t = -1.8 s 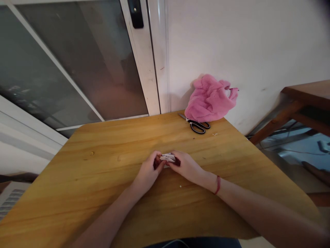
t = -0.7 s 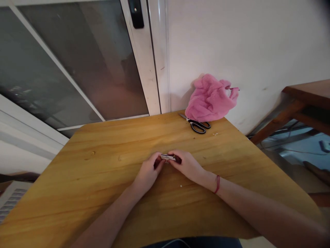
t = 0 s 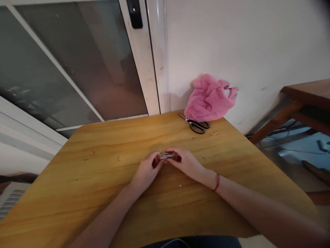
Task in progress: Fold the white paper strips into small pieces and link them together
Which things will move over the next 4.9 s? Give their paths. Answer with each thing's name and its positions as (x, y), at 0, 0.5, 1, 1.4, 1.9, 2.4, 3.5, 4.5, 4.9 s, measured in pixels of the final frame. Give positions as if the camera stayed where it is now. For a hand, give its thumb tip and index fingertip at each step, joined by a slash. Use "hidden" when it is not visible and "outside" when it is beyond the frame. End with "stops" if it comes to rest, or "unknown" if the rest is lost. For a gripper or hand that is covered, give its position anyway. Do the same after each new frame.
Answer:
right hand: (168, 159)/(166, 153) (170, 160)/(166, 155) (171, 158)/(167, 155) (172, 157)/(168, 156) (172, 157)/(168, 155) (171, 160)/(166, 156) (174, 150)/(172, 154) stops

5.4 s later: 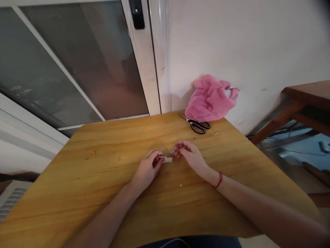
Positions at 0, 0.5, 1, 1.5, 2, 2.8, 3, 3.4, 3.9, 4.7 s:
left hand: (163, 158)/(163, 158) (162, 158)/(164, 157) (162, 160)/(164, 160) (163, 159)/(163, 154) (165, 160)/(166, 156) (166, 162)/(167, 157) (166, 162)/(168, 156) (163, 165)/(172, 158) (165, 164)/(170, 158) (162, 159)/(164, 154)
right hand: (179, 149)/(176, 146) (174, 154)/(173, 149) (173, 153)/(171, 148) (172, 154)/(171, 151) (171, 155)/(169, 153) (171, 161)/(166, 156) (170, 161)/(166, 157) (171, 159)/(169, 160) stops

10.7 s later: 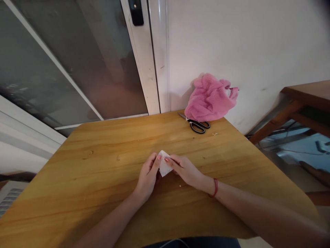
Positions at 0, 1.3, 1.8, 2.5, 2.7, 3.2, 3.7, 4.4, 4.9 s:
stack of small white paper pieces: (164, 163) (167, 165) (167, 162) (166, 165) (166, 165) (163, 166) (169, 157) (171, 157) (172, 157)
left hand: (161, 156)/(162, 164) (164, 157)/(165, 154) (163, 155)/(164, 153) (163, 157)/(159, 158) (162, 156)/(157, 155) (158, 153)/(158, 155) (167, 161)/(168, 159) (165, 156)/(169, 158) (169, 160)/(174, 158)
right hand: (166, 159)/(170, 168) (165, 159)/(171, 169) (167, 157)/(172, 168) (166, 158)/(176, 168) (166, 158)/(175, 169) (164, 161)/(171, 171) (174, 147)/(178, 158) stops

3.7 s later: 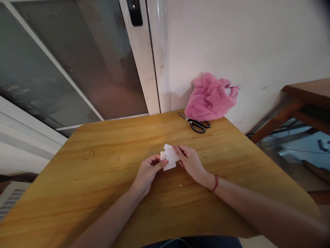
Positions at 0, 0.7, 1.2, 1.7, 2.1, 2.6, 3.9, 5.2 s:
stack of small white paper pieces: (169, 157) (171, 156) (172, 157) (170, 161) (167, 162) (169, 163) (165, 165) (172, 155)
left hand: (168, 161)/(168, 159) (165, 156)/(169, 158) (169, 159)/(175, 158) (172, 163)/(170, 157) (167, 161)/(167, 157) (168, 160)/(165, 161) (160, 153)/(161, 152) (168, 159)/(169, 158)
right hand: (174, 147)/(178, 158) (174, 147)/(177, 158) (175, 147)/(178, 157) (172, 152)/(174, 159) (169, 154)/(171, 159) (170, 153)/(173, 160) (166, 159)/(169, 161) (177, 147)/(176, 147)

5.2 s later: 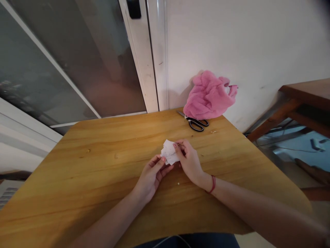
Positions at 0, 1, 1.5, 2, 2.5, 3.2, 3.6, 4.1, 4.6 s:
stack of small white paper pieces: (170, 153) (163, 162) (165, 161) (166, 163) (166, 161) (171, 155) (172, 155) (170, 158) (166, 158)
left hand: (166, 158)/(167, 156) (160, 154)/(161, 154) (162, 153)/(162, 152) (166, 158)/(161, 159) (160, 153)/(162, 151) (169, 162)/(169, 164) (174, 165)/(173, 163) (173, 165)/(170, 160) (163, 155)/(165, 159)
right hand: (175, 145)/(175, 146) (164, 156)/(165, 153) (167, 153)/(168, 156) (167, 154)/(172, 159) (166, 154)/(167, 158) (174, 145)/(173, 148) (174, 146)/(174, 148) (171, 149)/(171, 150) (168, 152)/(170, 148)

